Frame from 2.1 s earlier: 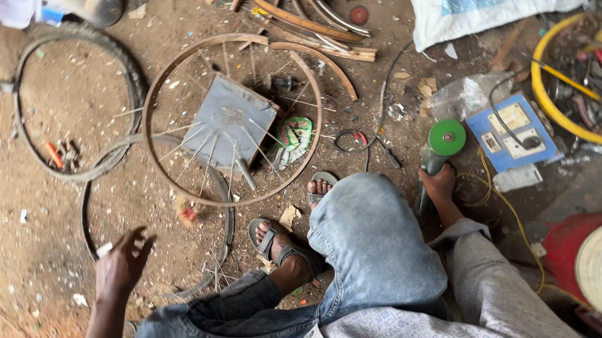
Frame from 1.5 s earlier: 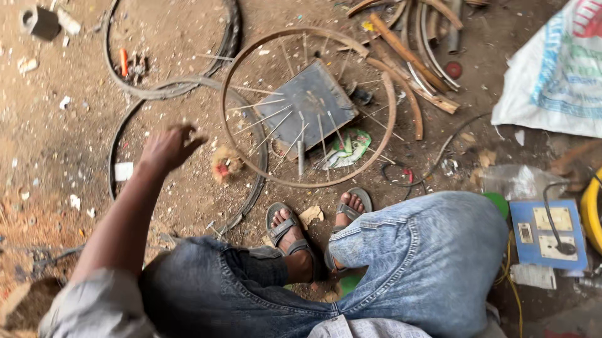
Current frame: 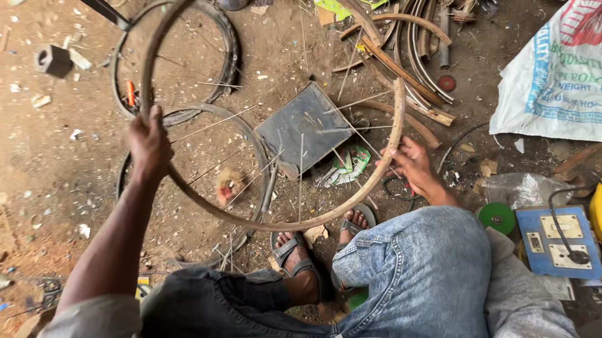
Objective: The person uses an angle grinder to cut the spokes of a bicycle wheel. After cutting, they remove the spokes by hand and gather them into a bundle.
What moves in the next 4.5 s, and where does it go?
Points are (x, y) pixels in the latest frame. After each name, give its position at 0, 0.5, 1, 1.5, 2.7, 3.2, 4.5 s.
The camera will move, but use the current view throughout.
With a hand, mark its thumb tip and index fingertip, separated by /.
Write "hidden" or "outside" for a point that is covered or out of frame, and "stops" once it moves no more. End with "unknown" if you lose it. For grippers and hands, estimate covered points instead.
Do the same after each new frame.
rusty cut bicycle rim: (282, 226) (237, 260) (220, 251) (221, 252) (225, 228) (227, 258) (239, 241)
short grey metal tube: (280, 197) (246, 222) (226, 224) (227, 228) (228, 208) (234, 226) (248, 218)
left hand: (159, 109)/(163, 124) (98, 170)/(105, 186) (25, 234)/(35, 236) (20, 264)/(33, 246) outside/(14, 237) (50, 237)/(56, 228) (243, 147)/(219, 133)
right hand: (391, 150)/(389, 141) (352, 172)/(354, 143) (363, 154)/(357, 151) (346, 186)/(343, 166) (359, 187)/(357, 176) (349, 127)/(346, 122) (366, 161)/(360, 152)

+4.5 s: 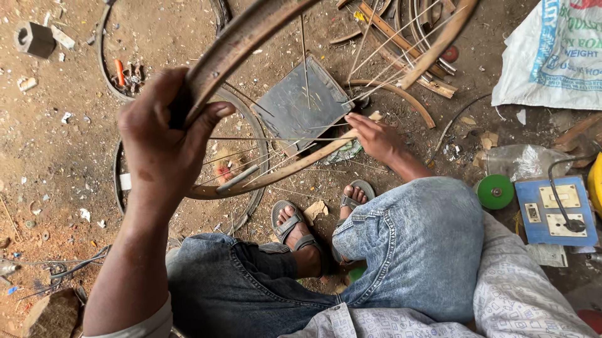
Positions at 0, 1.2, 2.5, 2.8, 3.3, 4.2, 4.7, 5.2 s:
rusty cut bicycle rim: (226, 192) (227, 233) (253, 192) (251, 193) (245, 199) (247, 188) (246, 182) (243, 179)
short grey metal tube: (237, 178) (247, 196) (293, 169) (276, 155) (302, 157) (345, 107) (408, 62) (333, 184)
left hand: (226, 103)/(199, 90) (25, 126)/(15, 123) outside/(13, 167) outside/(12, 168) outside/(12, 172) (8, 188)/(22, 169) (0, 188)/(13, 165) (6, 182)/(14, 158)
right hand: (359, 130)/(353, 121) (357, 171)/(351, 158) (284, 138)/(286, 137) (301, 127)/(294, 111) (313, 171)/(295, 143) (345, 115)/(347, 106) (423, 41)/(409, 58) (306, 149)/(298, 130)

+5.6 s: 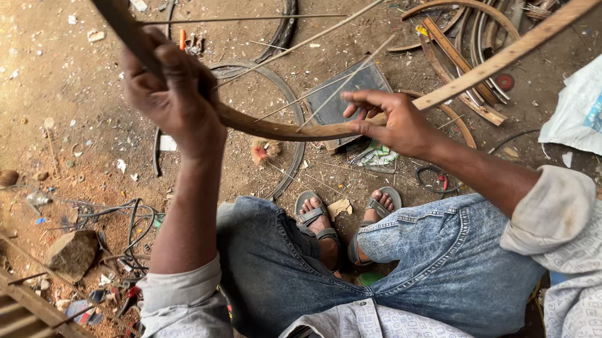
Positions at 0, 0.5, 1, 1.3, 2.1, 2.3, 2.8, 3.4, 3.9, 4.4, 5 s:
rusty cut bicycle rim: (334, 131) (351, 100) (355, 109) (348, 110) (353, 128) (369, 131) (362, 128) (372, 128) (355, 127) (356, 123) (357, 119)
left hand: (168, 55)/(171, 42) outside (227, 57)/(251, 53) (222, 58)/(246, 53) (222, 78)/(247, 85) (245, 84)/(269, 91) (245, 92)/(270, 95) (248, 92)/(275, 93) (278, 95)/(306, 98) (281, 97)/(307, 94) (301, 75)/(294, 65)
right hand: (354, 126)/(345, 100) (359, 105)/(356, 84) (378, 131)/(369, 101) (387, 129)/(370, 99) (389, 122)/(390, 95) (384, 101)/(385, 95) (379, 124)/(378, 121) (385, 121)/(383, 103) (352, 120)/(351, 108) (377, 143)/(365, 109) (375, 140)/(368, 111)

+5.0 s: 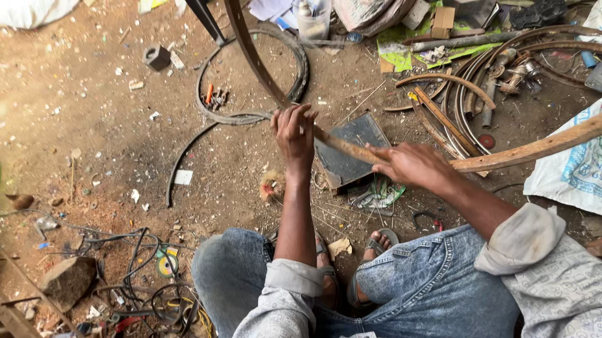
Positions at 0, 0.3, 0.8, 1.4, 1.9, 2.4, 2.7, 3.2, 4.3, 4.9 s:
rusty cut bicycle rim: (359, 153) (358, 157) (368, 154) (368, 152) (368, 154) (380, 165) (389, 167) (390, 167) (380, 163) (370, 164)
left hand: (314, 112)/(309, 105) (303, 117)/(300, 112) (360, 123)/(356, 114) (349, 129)/(350, 124) (300, 103)/(243, 93) (307, 132)/(256, 108) (301, 160)/(266, 144) (307, 171)/(272, 155) (287, 137)/(284, 139) (268, 148)/(269, 140)
right hand: (375, 172)/(369, 148) (376, 175)/(372, 153) (387, 172)/(381, 153) (392, 170)/(387, 150) (414, 171)/(407, 155) (447, 172)/(452, 168) (457, 160)/(463, 162) (465, 167)/(466, 157) (457, 157)/(463, 153) (459, 146)/(455, 125)

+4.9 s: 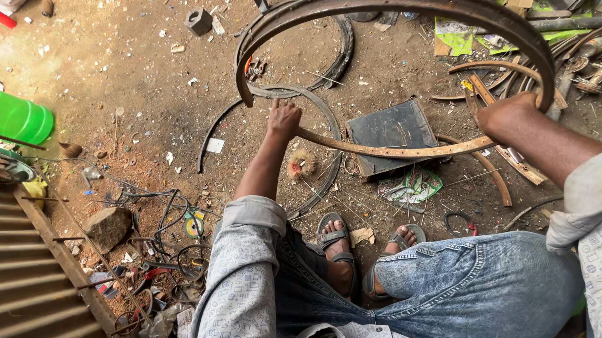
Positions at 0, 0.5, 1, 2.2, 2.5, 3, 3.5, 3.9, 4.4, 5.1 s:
rusty cut bicycle rim: (400, 152) (407, 153) (408, 152) (422, 158) (425, 160) (444, 155) (467, 151) (461, 138) (525, 171) (488, 216)
bundle of cut spokes: hidden hidden hidden (332, 154) (337, 152) (335, 147) (296, 149) (302, 150) (306, 139) (330, 166)
left hand: (294, 125)/(296, 116) (287, 113)/(290, 114) (282, 115)/(256, 84) (344, 157)/(342, 145) (344, 151)/(344, 149) (335, 150)/(338, 149) (298, 148)/(297, 146) (301, 144)/(301, 141) (308, 135)/(310, 131) (327, 157)/(330, 157)
right hand: (507, 143)/(508, 118) (500, 133)/(509, 113) (510, 138)/(516, 120) (514, 155)/(516, 140) (516, 163)/(517, 148) (552, 177)/(551, 161) (549, 187)/(555, 163) (503, 166)/(520, 154) (510, 152)/(520, 159) (435, 197)/(435, 196)

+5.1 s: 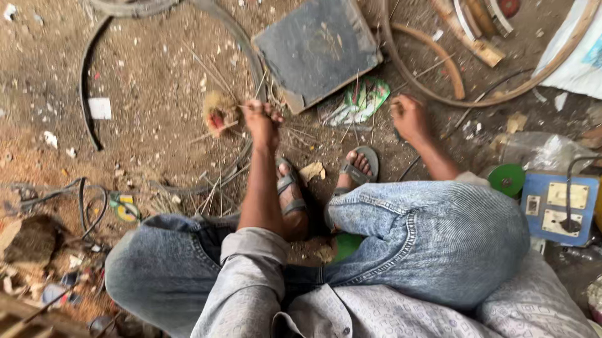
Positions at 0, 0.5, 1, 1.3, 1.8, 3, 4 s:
bundle of cut spokes: (263, 111) (299, 127) (263, 136) (238, 144) (242, 135) (241, 146) (269, 154)
left hand: (255, 101)/(259, 100) (295, 118)/(300, 115) (268, 133)/(276, 135) (245, 134)/(245, 137) (254, 132)/(251, 135) (252, 141)/(248, 140) (261, 142)/(256, 141)
right hand: (396, 104)/(395, 102) (326, 155)/(325, 149) (335, 119)/(335, 113) (334, 122)/(332, 119) (326, 128)/(327, 125) (295, 148)/(291, 144) (304, 165)/(304, 165)

